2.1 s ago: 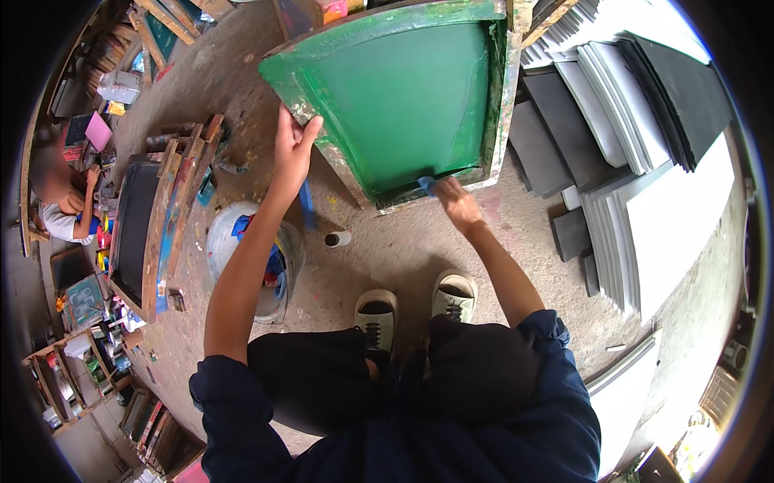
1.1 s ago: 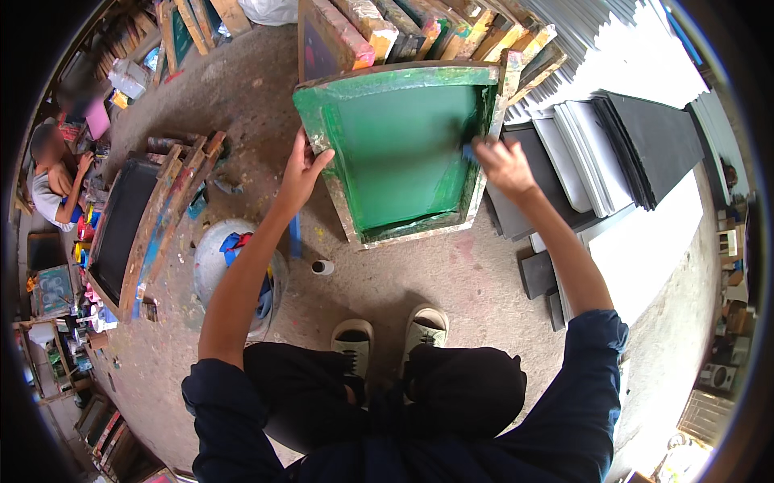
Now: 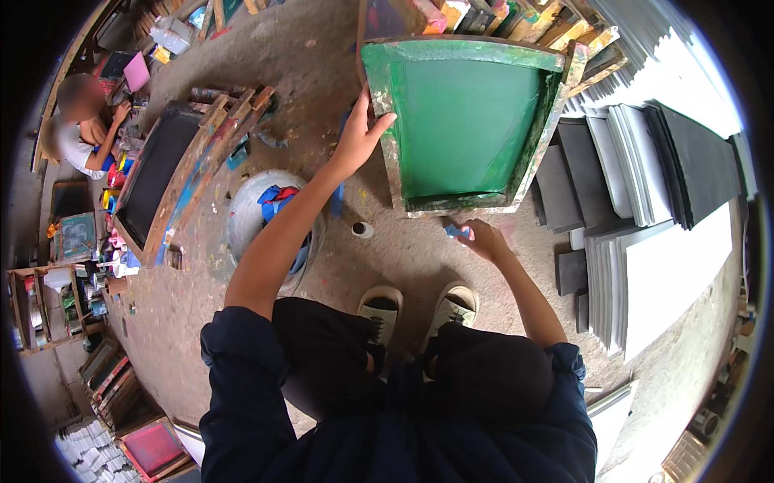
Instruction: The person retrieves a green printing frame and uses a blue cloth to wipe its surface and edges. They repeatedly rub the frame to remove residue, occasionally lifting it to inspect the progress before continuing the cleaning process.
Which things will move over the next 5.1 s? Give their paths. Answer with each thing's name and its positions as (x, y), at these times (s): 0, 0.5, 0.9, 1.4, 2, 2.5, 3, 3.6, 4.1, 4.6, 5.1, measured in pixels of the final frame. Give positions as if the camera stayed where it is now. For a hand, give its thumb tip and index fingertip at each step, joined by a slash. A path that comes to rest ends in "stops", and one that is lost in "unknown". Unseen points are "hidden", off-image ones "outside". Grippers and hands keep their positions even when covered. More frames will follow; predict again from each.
green screen printing frame: (466, 124) (464, 127) (460, 125) (458, 128) (482, 138) (488, 138) (486, 137) (490, 133) (484, 137) (485, 139) (477, 140)
green ink-stained tape strip: hidden hidden hidden hidden hidden hidden (558, 101) (572, 112) (558, 124) (539, 130) (536, 124)
left hand: (395, 115)/(375, 78) (384, 68)/(354, 40) (389, 58)/(357, 33) (384, 68)/(365, 47) (420, 73)/(401, 45) (432, 72)/(409, 47) (435, 58)/(414, 33) (426, 61)/(409, 36) (413, 59)/(397, 41) (413, 61)/(399, 45) (401, 68)/(390, 52)
right hand: (458, 240)/(463, 226) (543, 97)/(558, 112) (547, 96)/(545, 98) (542, 97)/(542, 103) (565, 99)/(570, 112) (562, 97)/(568, 111) (538, 111)/(546, 123) (557, 104)/(582, 107) (551, 115)/(553, 126) (514, 151)/(515, 150) (534, 166)/(551, 155)

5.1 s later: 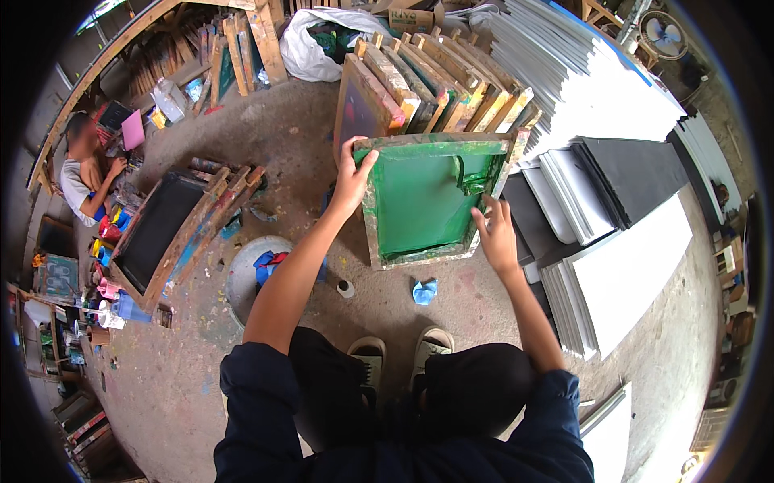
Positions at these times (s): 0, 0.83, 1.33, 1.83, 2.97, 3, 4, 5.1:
green screen printing frame: (431, 199) (441, 191) (436, 194) (434, 194) (418, 191) (420, 189) (438, 188) (416, 192)
green ink-stained tape strip: (473, 181) (462, 197) (444, 190) (431, 197) (444, 234) (446, 233) (486, 249) (476, 235)
left hand: (375, 151)/(367, 139) (387, 153)/(375, 137) (387, 153)/(374, 137) (386, 157)/(373, 140) (366, 135)/(357, 129) (363, 136)/(354, 130) (393, 139)/(363, 116) (363, 174)/(334, 154)
right hand: (475, 212)/(489, 202) (418, 210)/(429, 212) (456, 204)/(463, 206) (425, 172)/(448, 174) (417, 263)/(424, 266) (419, 265)/(427, 273) (489, 303)/(493, 295) (474, 183)/(482, 177)

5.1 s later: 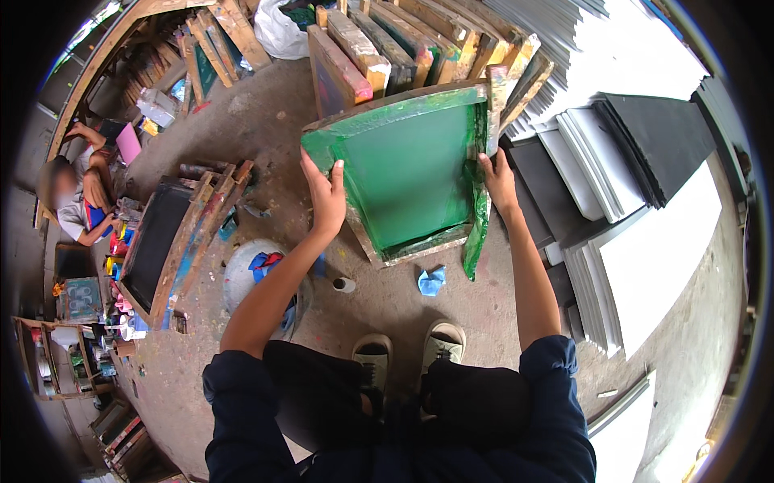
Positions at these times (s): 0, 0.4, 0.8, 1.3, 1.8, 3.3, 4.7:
green screen printing frame: (409, 173) (430, 180) (430, 191) (440, 187) (430, 187) (458, 199) (448, 162)
green ink-stained tape strip: (478, 229) (483, 241) (478, 249) (472, 241) (485, 304) (485, 304) (478, 257)
left hand: (340, 163)/(304, 145) (345, 140)/(333, 130) (347, 158)/(339, 153) (360, 161)/(349, 155) (342, 157)/(333, 153) (383, 182)/(366, 172) (384, 111)/(341, 95)
right hand: (480, 155)/(491, 145) (505, 183)/(515, 175) (489, 203)/(507, 217) (467, 251)/(472, 249) (474, 256)/(498, 240) (425, 258)/(429, 255) (472, 224)/(486, 216)

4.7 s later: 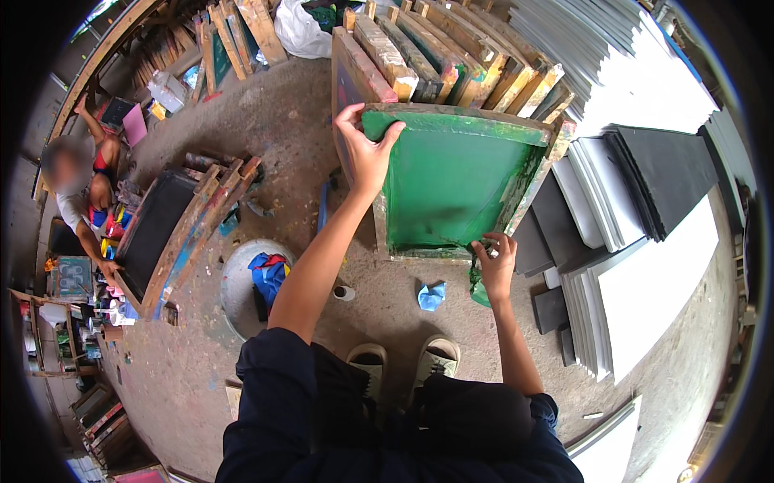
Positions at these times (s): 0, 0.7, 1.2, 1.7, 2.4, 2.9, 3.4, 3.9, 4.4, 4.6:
green screen printing frame: (457, 181) (435, 189) (432, 189) (431, 189) (431, 189) (431, 189) (431, 189) (431, 189) (431, 189) (423, 188)
green ink-stained tape strip: (480, 278) (482, 252) (481, 251) (468, 268) (548, 317) (536, 346) (538, 361) (543, 354) stops
left hand: (403, 125)/(361, 104) (369, 132)/(338, 117) (346, 130)/(330, 124) (467, 296)/(459, 211) (517, 319)/(523, 307) (542, 369)/(555, 362) (525, 372)/(538, 364) (389, 251)/(395, 241) (341, 167)/(335, 154) (332, 148)/(342, 148)
right hand: (475, 244)/(489, 237) (519, 221)/(520, 218) (517, 219)/(516, 218) (494, 251)/(499, 246) (634, 413)/(636, 401) (576, 404)/(578, 399) (557, 396)/(555, 392) (587, 391)/(581, 377) (496, 278)/(487, 277) (482, 279)/(479, 284)

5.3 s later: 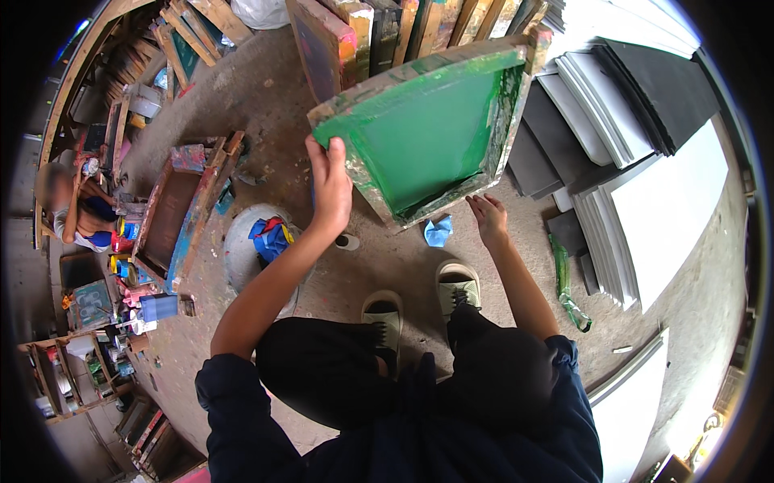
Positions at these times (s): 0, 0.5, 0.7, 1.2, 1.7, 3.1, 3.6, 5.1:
green screen printing frame: (429, 135) (434, 142) (435, 137) (444, 146) (435, 141) (476, 147) (466, 144) (458, 142)
green ink-stained tape strip: (441, 197) (442, 195) (444, 193) (446, 192) (440, 195) (416, 183) (410, 189) (441, 201)
left hand: (332, 138)/(335, 134) (335, 153)/(332, 141) (328, 159)/(325, 147) (342, 164)/(331, 148) (335, 161)/(324, 143) (386, 158)/(365, 132) (370, 148)/(351, 123) (362, 139)/(344, 117)
right hand: (479, 200)/(485, 194) (461, 191)/(474, 187) (464, 183)/(477, 183) (469, 184)/(486, 190) (469, 180)/(482, 186) (435, 178)/(434, 172) (443, 175)/(444, 166) (449, 197)/(456, 172)

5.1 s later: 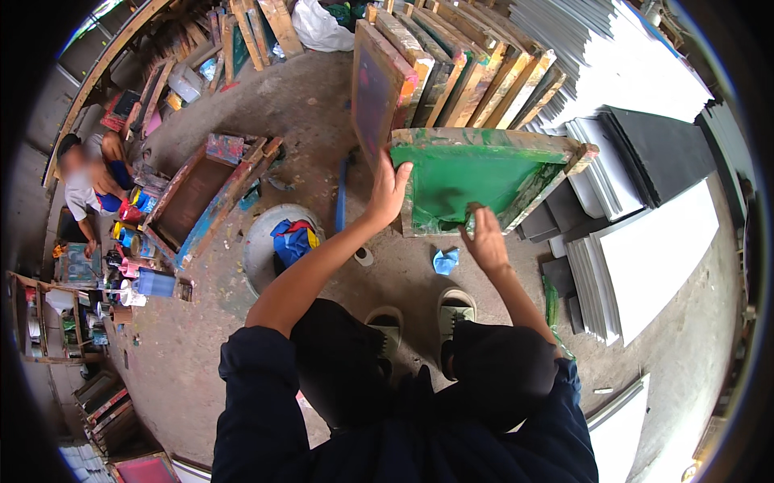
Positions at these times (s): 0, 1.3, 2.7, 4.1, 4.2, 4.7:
green ink-stained tape strip: (462, 222) (436, 205) (453, 207) (481, 196) (480, 195) (459, 200)
left hand: (410, 161)/(396, 141) (417, 176)/(399, 144) (410, 161)/(392, 130) (413, 164)/(393, 124) (413, 164)/(393, 124) (423, 112)/(417, 102)
right hand: (464, 226)/(473, 206) (447, 214)/(448, 207) (472, 174)/(452, 183) (491, 171)/(492, 184) (490, 172)/(491, 186) (466, 195)/(461, 187)

